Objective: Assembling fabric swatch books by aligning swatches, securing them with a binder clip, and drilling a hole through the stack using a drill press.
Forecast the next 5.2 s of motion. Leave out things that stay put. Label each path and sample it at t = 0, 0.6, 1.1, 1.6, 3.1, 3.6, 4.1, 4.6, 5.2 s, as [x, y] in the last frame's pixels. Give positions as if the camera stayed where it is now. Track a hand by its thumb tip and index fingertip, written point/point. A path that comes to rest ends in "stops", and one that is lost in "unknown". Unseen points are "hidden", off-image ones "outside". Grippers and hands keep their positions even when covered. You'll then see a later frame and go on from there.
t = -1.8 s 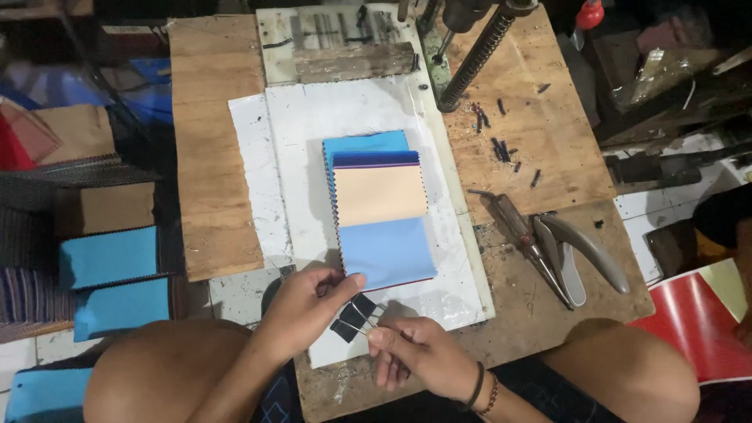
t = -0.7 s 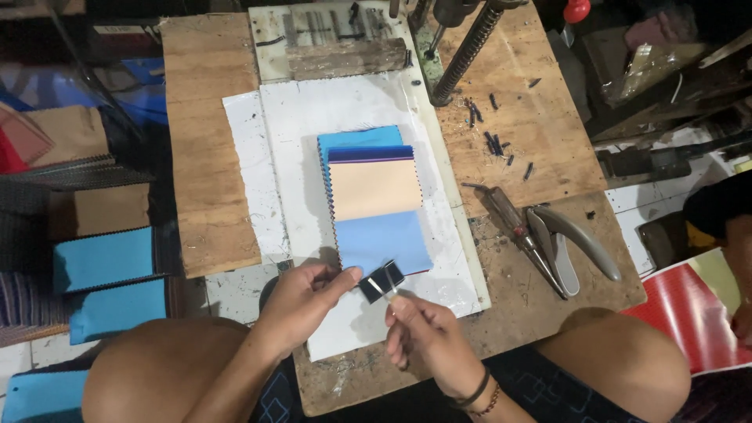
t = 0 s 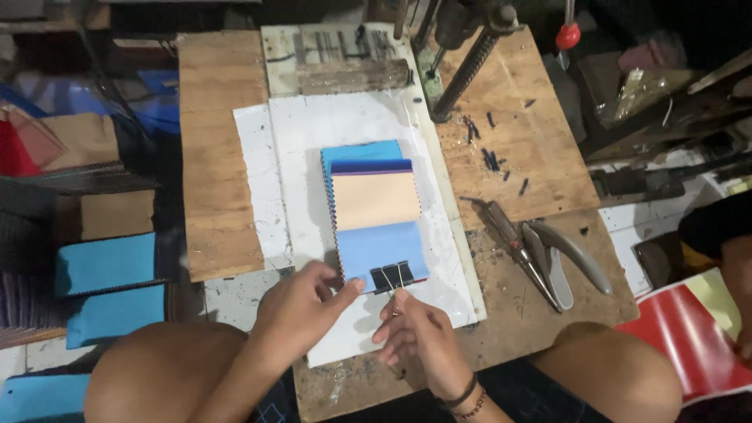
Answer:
blue fabric swatch stack: [374, 217] [381, 205] [375, 214] [377, 222] [365, 263] [358, 261] [356, 258] [377, 256] [389, 270]
black binder clip: [392, 278] [400, 275] [397, 294] [401, 299] hidden hidden hidden [435, 296] [461, 296]
grey plier stapler: [560, 256] [560, 256] [560, 256] [560, 256] [359, 270] [358, 265] [350, 269] [359, 270] [551, 226]
left hand: [362, 283]/[337, 284] [402, 232]/[390, 199] [379, 282]/[330, 236] [395, 293]/[332, 246] [311, 261]/[310, 260] [312, 260]/[307, 264] [308, 255]/[312, 259] [306, 261]/[310, 270] [310, 295]/[325, 263]
right hand: [403, 290]/[379, 321] [475, 258]/[463, 265] [416, 256]/[421, 228] [419, 270]/[434, 228] [352, 289]/[340, 257] [342, 283]/[330, 253] [334, 284]/[319, 251] [351, 281]/[335, 251] [561, 215]/[556, 195]

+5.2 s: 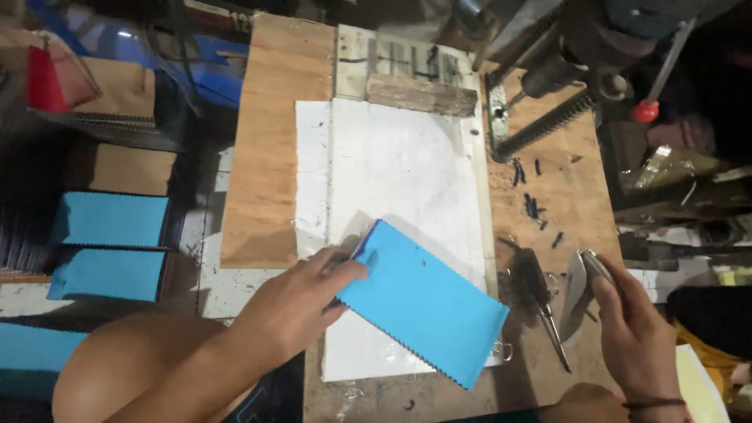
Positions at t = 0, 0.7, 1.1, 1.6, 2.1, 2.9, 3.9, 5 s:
blue fabric swatch stack: [423, 302] [435, 237] [422, 240] [419, 235] [411, 221] [442, 153] [441, 133] [438, 130]
black binder clip: [502, 349] [416, 323] [405, 327] [373, 296] [334, 247] [371, 145] [376, 122] [373, 123]
grey plier stapler: [580, 288] [567, 302] [588, 313] stops
left hand: [336, 309]/[358, 280] [375, 248]/[406, 206] [369, 319]/[375, 280] [357, 343]/[351, 328] [366, 293]/[357, 253] [382, 192]/[387, 154] [389, 172]/[391, 127] [381, 172]/[386, 132]
right hand: [604, 284]/[600, 261] [580, 301]/[583, 283] [428, 342]/[444, 314] [510, 245]/[508, 217] [471, 247]/[476, 227] [489, 196]/[501, 173] [493, 179]/[505, 154] [484, 176]/[500, 161]

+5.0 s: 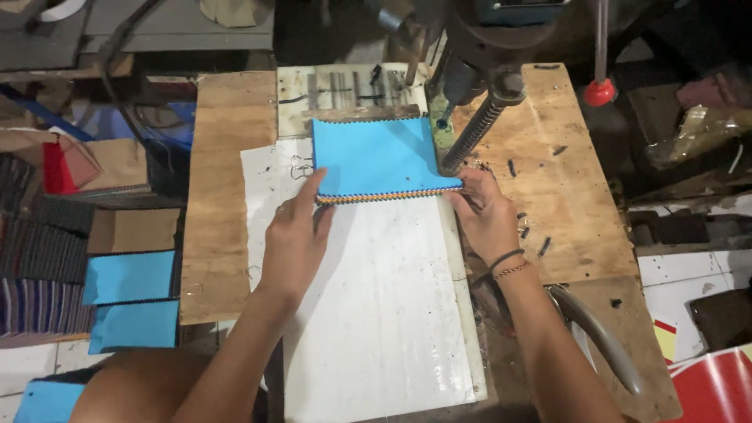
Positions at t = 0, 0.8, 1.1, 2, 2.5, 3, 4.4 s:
drill press feed handle with red knobs: [602, 47] [602, 47] [602, 47] [602, 47] [602, 47] outside outside
left hand: [326, 212]/[317, 174] [320, 215]/[305, 168] [320, 211]/[312, 174] [323, 212]/[327, 187] [324, 217]/[325, 177] [321, 203]/[310, 171] [418, 164]/[417, 130]
right hand: [445, 195]/[458, 176] [446, 196]/[462, 175] [447, 195]/[463, 175] [450, 199]/[466, 174] [474, 192]/[482, 163] outside outside

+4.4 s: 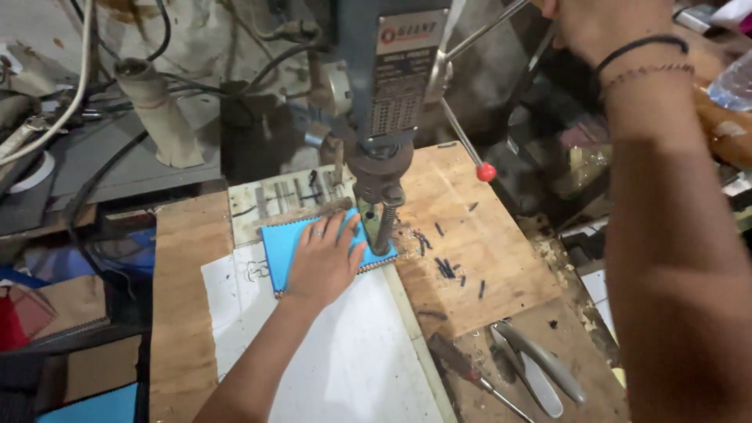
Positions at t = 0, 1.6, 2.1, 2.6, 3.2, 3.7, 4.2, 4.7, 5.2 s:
drill press feed handle with red knobs: [482, 32] hidden hidden [496, 67] [508, 69] stops

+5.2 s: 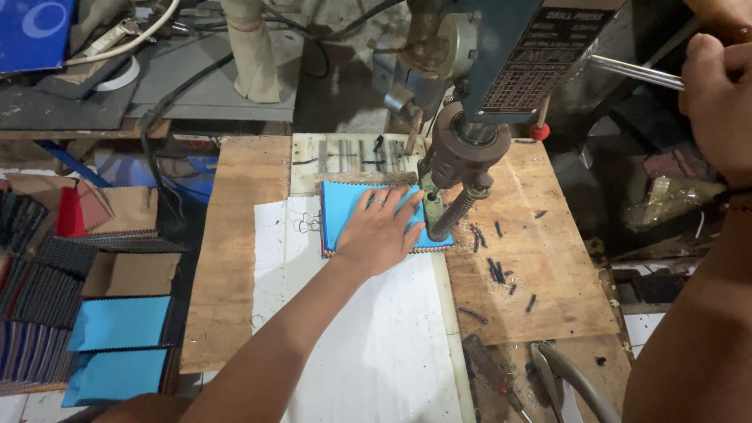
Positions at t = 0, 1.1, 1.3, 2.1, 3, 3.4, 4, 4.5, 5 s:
drill press feed handle with red knobs: [636, 72] [634, 75] [634, 76] [631, 82] [627, 86] [625, 89] [621, 93] stops
right hand: [703, 34]/[689, 113] [703, 36]/[702, 119] [704, 41]/[692, 121] [700, 51]/[680, 132] [684, 62]/[685, 141] [686, 63]/[679, 148] [684, 73]/[685, 157] [682, 77]/[673, 161] [679, 81]/[672, 163]

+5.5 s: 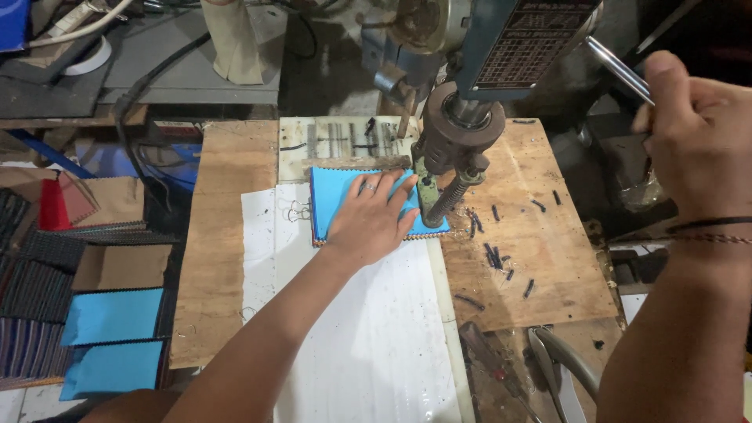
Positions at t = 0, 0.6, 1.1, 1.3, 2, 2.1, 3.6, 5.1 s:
drill press feed handle with red knobs: [623, 71] [622, 79] [619, 79] [620, 80] [619, 82] [620, 82] [615, 89] [598, 73]
right hand: [652, 57]/[638, 135] [613, 79]/[658, 153] [609, 80]/[652, 153] [607, 81]/[650, 152] [610, 80]/[653, 156] [609, 79]/[653, 155] [606, 86]/[640, 157] [585, 81]/[643, 133]

